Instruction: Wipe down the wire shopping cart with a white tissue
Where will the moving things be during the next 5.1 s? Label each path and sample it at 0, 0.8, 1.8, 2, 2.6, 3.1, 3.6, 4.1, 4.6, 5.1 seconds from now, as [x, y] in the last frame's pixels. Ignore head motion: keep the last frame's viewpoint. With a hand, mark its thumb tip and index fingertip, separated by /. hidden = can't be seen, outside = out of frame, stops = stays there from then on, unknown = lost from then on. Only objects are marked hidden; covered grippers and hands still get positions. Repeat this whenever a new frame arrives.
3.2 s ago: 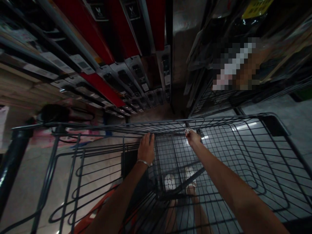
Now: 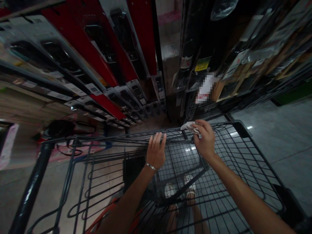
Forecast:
white tissue: [190, 127] [229, 124] [243, 132] [243, 128] [241, 127] [242, 127] [236, 115] [245, 133] [257, 136] [244, 121]
left hand: [161, 149]/[166, 134] [166, 145]/[168, 129] [167, 142]/[166, 128] [167, 142]/[166, 128] [168, 142]/[167, 127] [168, 142]/[165, 127] [169, 141]/[165, 125] [169, 142]/[165, 126] [170, 145]/[165, 128] [169, 148]/[165, 130]
right hand: [196, 132]/[190, 127] [232, 126]/[227, 121] [245, 136]/[241, 132] [245, 132]/[240, 131] [245, 132]/[240, 131] [247, 132]/[242, 132] [242, 118]/[234, 114] [249, 141]/[244, 131] [266, 145]/[257, 147] [245, 126]/[239, 121]

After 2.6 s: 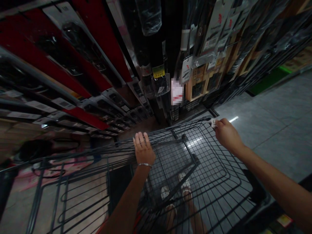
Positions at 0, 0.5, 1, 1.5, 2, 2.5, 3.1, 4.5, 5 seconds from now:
white tissue: [214, 123] [214, 123] [209, 113] [217, 128] [225, 130] [215, 118] [239, 150] hidden hidden
left hand: [150, 147]/[145, 133] [150, 147]/[145, 133] [151, 146]/[144, 131] [151, 147]/[144, 132] [152, 151]/[144, 134] [151, 153]/[144, 137] [151, 152]/[145, 136] [149, 151]/[145, 133] [150, 160]/[145, 138]
right hand: [217, 127]/[214, 126] [218, 127]/[216, 127] [213, 114]/[207, 112] [221, 135]/[216, 127] [233, 138]/[226, 140] [216, 122]/[212, 118] [238, 151]/[236, 141] unknown

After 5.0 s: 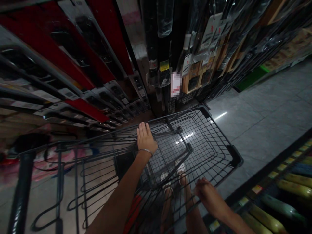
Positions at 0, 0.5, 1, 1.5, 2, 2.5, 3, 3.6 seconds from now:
white tissue: hidden hidden [161, 217] [174, 216] hidden hidden hidden hidden
left hand: [153, 143]/[148, 125] [166, 220]/[169, 207] outside outside outside outside outside outside

